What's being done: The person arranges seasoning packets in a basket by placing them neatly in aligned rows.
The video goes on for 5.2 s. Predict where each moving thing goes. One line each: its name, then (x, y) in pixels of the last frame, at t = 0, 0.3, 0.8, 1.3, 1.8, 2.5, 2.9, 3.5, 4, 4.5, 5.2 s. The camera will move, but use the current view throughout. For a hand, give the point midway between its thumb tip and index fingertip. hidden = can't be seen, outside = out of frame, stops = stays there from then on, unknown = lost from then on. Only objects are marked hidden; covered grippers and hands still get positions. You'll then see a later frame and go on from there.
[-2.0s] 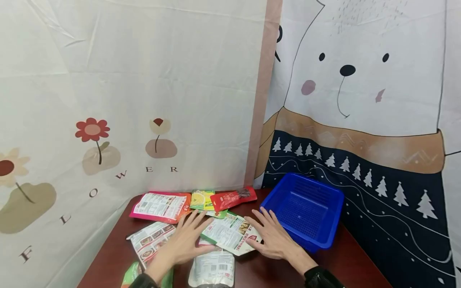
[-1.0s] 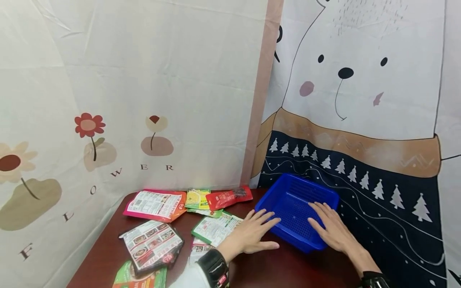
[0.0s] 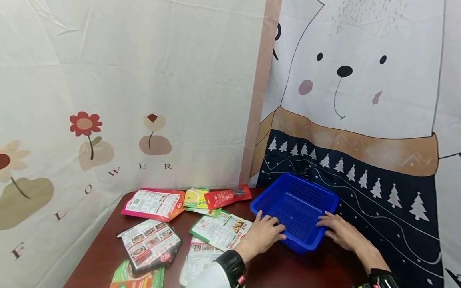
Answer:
blue plastic basket: (295, 210) (294, 212) (290, 216) (287, 217) stops
large red-orange seasoning packet: (154, 204) (154, 204) (154, 204) (154, 204) (154, 204) (154, 204) (154, 204) (153, 202) (152, 199) (155, 186) (162, 192)
small yellow seasoning packet: (197, 198) (197, 198) (197, 198) (197, 198) (197, 198) (197, 198) (197, 198) (197, 198) (194, 193) (178, 201) (176, 206)
left hand: (288, 235) (274, 228) (254, 214) (244, 209) (243, 209) (189, 213) (173, 218) (168, 222) (161, 211) (145, 189) (143, 173)
right hand: (324, 233) (313, 238) (285, 244) (275, 244) (275, 244) (241, 237) (211, 232) (189, 219) (182, 214) (183, 206) (190, 192)

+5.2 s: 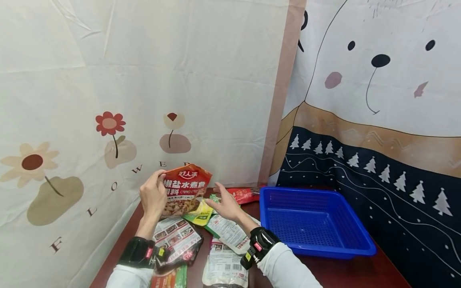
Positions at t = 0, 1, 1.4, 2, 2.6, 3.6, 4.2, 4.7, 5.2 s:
large red-orange seasoning packet: (183, 191) (204, 196) (206, 199) (223, 195) (242, 202) (297, 198) (327, 197) (335, 201) (347, 206)
left hand: (164, 173) (178, 167) (183, 169) (207, 205) (226, 206) (275, 197) (304, 194) (312, 196) (333, 212)
right hand: (211, 191) (215, 197) (219, 198) (237, 194) (258, 195) (313, 192) (345, 193) (353, 201) (364, 210)

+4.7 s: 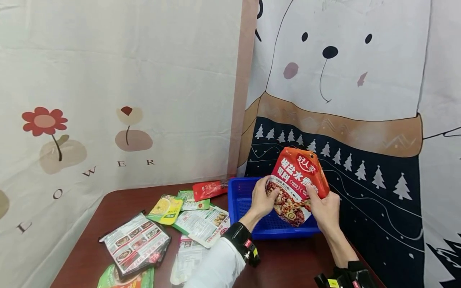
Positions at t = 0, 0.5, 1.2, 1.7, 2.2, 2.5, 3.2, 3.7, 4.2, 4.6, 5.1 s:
large red-orange seasoning packet: (296, 186) (306, 189) (310, 193) stops
left hand: (276, 184) (295, 196) (311, 234) (311, 233) (311, 233) (311, 233) (308, 228) (271, 220) (215, 230) (187, 237) (185, 228)
right hand: (311, 185) (321, 191) (325, 196) (323, 194) (325, 194) (327, 191) (325, 177) (285, 188) (253, 202) (222, 223) (202, 243)

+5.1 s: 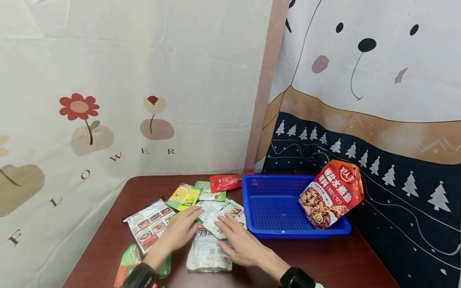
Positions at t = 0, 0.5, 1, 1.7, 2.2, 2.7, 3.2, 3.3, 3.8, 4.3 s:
white and green mushroom soup packet: (221, 217) (221, 217) (220, 217) (214, 226) (207, 224) (207, 199) (221, 192) (223, 193) (233, 206) (236, 213)
left hand: (201, 218) (202, 218) (200, 223) (196, 229) (195, 224) (193, 211) (212, 203) (214, 204) (220, 213) (222, 214)
right hand: (217, 234) (225, 236) (224, 236) (216, 241) (214, 232) (248, 198) (244, 199) (244, 199) (246, 201) (247, 203)

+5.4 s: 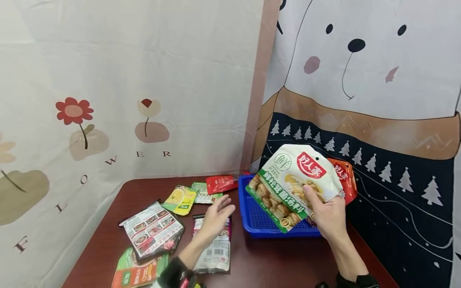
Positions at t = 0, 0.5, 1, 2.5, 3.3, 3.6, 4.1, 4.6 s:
white and green mushroom soup packet: (295, 187) (299, 185) (303, 187) (311, 194) (309, 198) stops
left hand: (232, 201) (242, 203) (245, 205) (238, 209) stops
right hand: (308, 182) (313, 180) (314, 183) (323, 195) (319, 201) (320, 203) (321, 202) (325, 198)

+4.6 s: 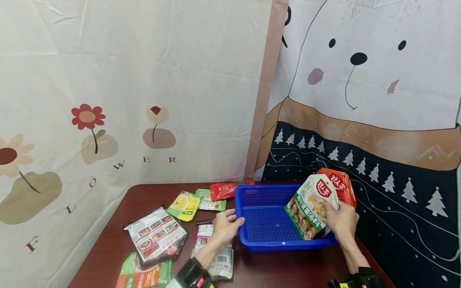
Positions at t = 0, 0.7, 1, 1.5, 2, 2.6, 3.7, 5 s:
white and green mushroom soup packet: (312, 206) (310, 208) (309, 208) (312, 207) (310, 208) (309, 209) (300, 213) (302, 210)
left hand: (242, 215) (243, 216) (243, 216) (242, 215) (242, 215) (242, 215) (242, 215) (197, 216)
right hand: (330, 206) (337, 201) (339, 199) (341, 197) (342, 199) (344, 201) (331, 198) (265, 212)

